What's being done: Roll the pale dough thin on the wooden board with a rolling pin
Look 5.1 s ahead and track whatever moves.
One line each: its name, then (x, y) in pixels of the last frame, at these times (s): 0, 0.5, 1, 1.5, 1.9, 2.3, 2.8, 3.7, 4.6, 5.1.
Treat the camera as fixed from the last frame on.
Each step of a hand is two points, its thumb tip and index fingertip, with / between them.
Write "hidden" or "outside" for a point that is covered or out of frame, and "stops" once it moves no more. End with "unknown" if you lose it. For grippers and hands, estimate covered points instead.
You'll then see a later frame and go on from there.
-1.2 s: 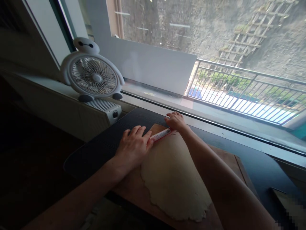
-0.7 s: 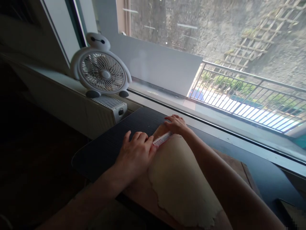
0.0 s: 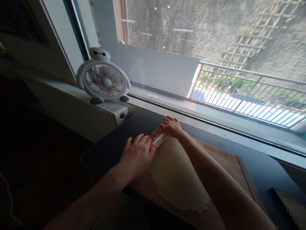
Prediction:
wooden rolling pin: (157, 142) (168, 137) (171, 169) (168, 159) (170, 183) (170, 171) (167, 161) (168, 168) (170, 154) (170, 144)
left hand: (154, 146)/(153, 141) (170, 138)/(166, 132) (177, 144)/(174, 138) (177, 136)/(170, 137) (171, 168)/(168, 153) (172, 154)/(168, 143) (171, 142)/(168, 136) (166, 156)/(166, 146) (169, 140)/(169, 137) (176, 137)/(173, 133)
right hand: (161, 123)/(159, 124) (186, 135)/(186, 135) (198, 158)/(195, 151) (193, 152)/(192, 151) (192, 192)/(189, 179) (192, 178)/(191, 172) (190, 156)/(190, 154) (189, 165)/(188, 158) (195, 144)/(190, 146) (195, 137)/(191, 138)

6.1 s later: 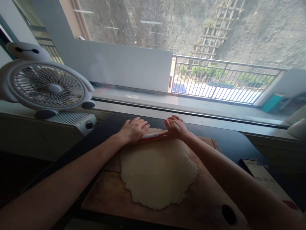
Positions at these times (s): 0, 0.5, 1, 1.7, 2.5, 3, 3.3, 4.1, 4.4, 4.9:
wooden rolling pin: (146, 137) (147, 138) (148, 154) (72, 175) (107, 159) (107, 159) (107, 159) (107, 159) (107, 159) (110, 154)
left hand: (148, 127)/(148, 125) (148, 131)/(149, 128) (158, 154)/(158, 144) (99, 155)/(100, 149) (143, 134)/(136, 119) (136, 144)/(133, 141) (158, 133)/(157, 130) (153, 136)/(154, 135) (164, 136)/(163, 131) (118, 141)/(113, 142)
right hand: (164, 121)/(164, 126) (165, 126)/(165, 131) (183, 153)/(176, 142) (202, 163)/(197, 151) (174, 139)/(177, 136) (179, 145)/(179, 144) (185, 173)/(182, 172) (184, 158)/(181, 147) (185, 193)/(180, 171) (169, 197)/(169, 166)

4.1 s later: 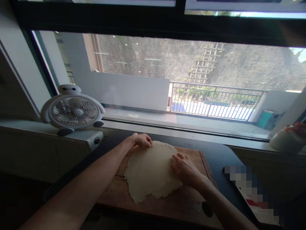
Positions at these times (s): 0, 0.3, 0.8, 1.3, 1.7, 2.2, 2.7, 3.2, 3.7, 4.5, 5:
wooden rolling pin: (124, 150) (124, 150) (119, 156) (170, 174) (183, 183) (189, 190) (191, 187) (189, 185) (197, 205) (177, 180) (174, 173)
pale dough sheet: (153, 170) (155, 172) (154, 173) (163, 172) stops
left hand: (150, 147)/(151, 147) (159, 147)/(159, 144) (122, 152)/(118, 153) (150, 164)/(150, 161) (160, 171)/(161, 167) (161, 161)/(161, 157) (161, 159)/(160, 153) (164, 157)/(161, 150) (163, 168)/(159, 157) (165, 159)/(160, 151) (161, 151)/(158, 144)
right hand: (173, 164)/(172, 156) (172, 190)/(170, 174) (159, 191)/(161, 170) (187, 149)/(183, 143) (187, 166)/(185, 158) (187, 165)/(188, 156) (187, 165)/(189, 158) (186, 164)/(189, 156) (190, 183)/(193, 168) (184, 165)/(187, 156) (180, 151)/(182, 147)

